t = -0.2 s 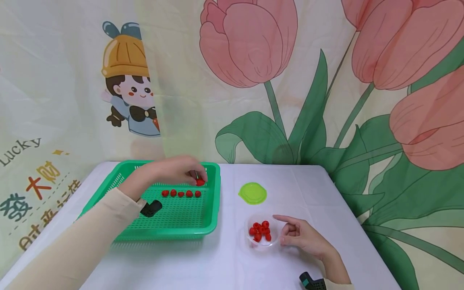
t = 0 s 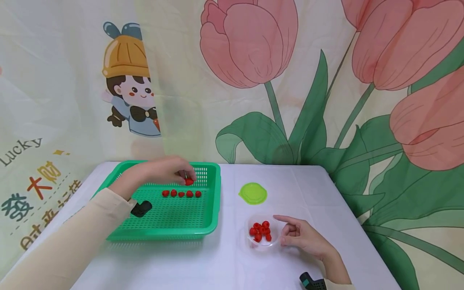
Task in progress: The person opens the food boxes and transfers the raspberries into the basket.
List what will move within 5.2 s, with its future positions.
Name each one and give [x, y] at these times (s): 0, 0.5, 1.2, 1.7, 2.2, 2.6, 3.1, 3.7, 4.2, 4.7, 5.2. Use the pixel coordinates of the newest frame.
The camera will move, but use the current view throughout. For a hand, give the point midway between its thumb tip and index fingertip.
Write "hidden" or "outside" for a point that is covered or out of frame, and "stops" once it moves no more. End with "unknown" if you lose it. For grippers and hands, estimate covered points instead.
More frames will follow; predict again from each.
red raspberry: [189, 182] [169, 181] [157, 189] [158, 191] stops
left hand: [180, 183] [161, 182] [148, 188] [150, 190] [150, 191] [151, 192] [152, 187] [179, 182] [213, 201] [244, 219] [248, 225]

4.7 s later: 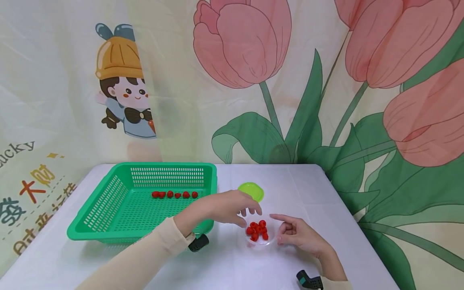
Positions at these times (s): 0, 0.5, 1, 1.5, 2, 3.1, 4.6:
left hand: [241, 219] [245, 225] [247, 231] [246, 234] [245, 235] [245, 235] [249, 227]

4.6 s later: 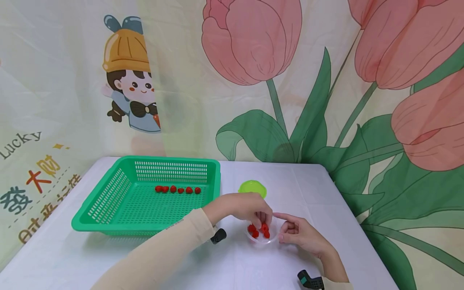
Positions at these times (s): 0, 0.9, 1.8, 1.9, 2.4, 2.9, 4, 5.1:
red raspberry: [265, 227] [207, 182] [159, 180] [157, 181] [152, 185] [150, 188] stops
left hand: [251, 225] [196, 182] [149, 180] [147, 180] [143, 184] [141, 187] [150, 178] [228, 208]

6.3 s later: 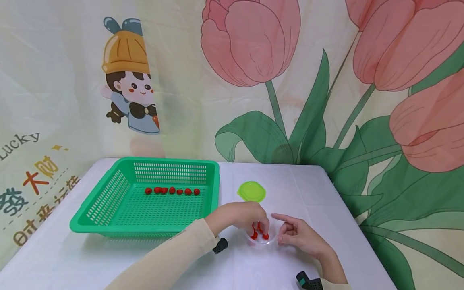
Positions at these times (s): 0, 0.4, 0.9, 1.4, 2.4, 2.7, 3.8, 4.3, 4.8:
red raspberry: hidden hidden hidden hidden hidden [259, 239] [236, 195] [192, 176] [162, 174]
left hand: [248, 233] [246, 233] [246, 235] [244, 238] [245, 240] [246, 239] [225, 197] [182, 177] [154, 175]

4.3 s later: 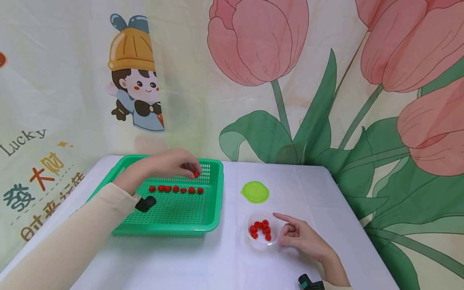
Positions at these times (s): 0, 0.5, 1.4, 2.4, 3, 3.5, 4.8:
red raspberry: [196, 175] [166, 172] [145, 184] [143, 188] stops
left hand: [187, 176] [158, 173] [136, 183] [134, 186] [146, 177] [193, 189] [252, 229]

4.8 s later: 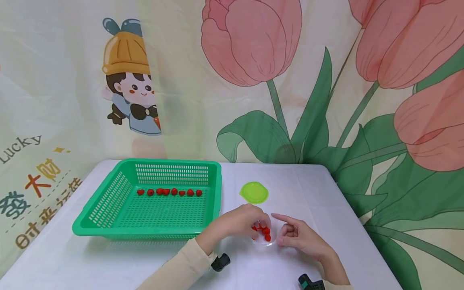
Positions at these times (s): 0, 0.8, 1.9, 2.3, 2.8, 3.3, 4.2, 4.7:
red raspberry: [268, 238] [268, 238] [268, 238] [267, 241] [268, 241] [267, 241] [252, 218] [213, 194]
left hand: [251, 230] [254, 234] [253, 236] [253, 238] [254, 240] [254, 241] [240, 221] [204, 197]

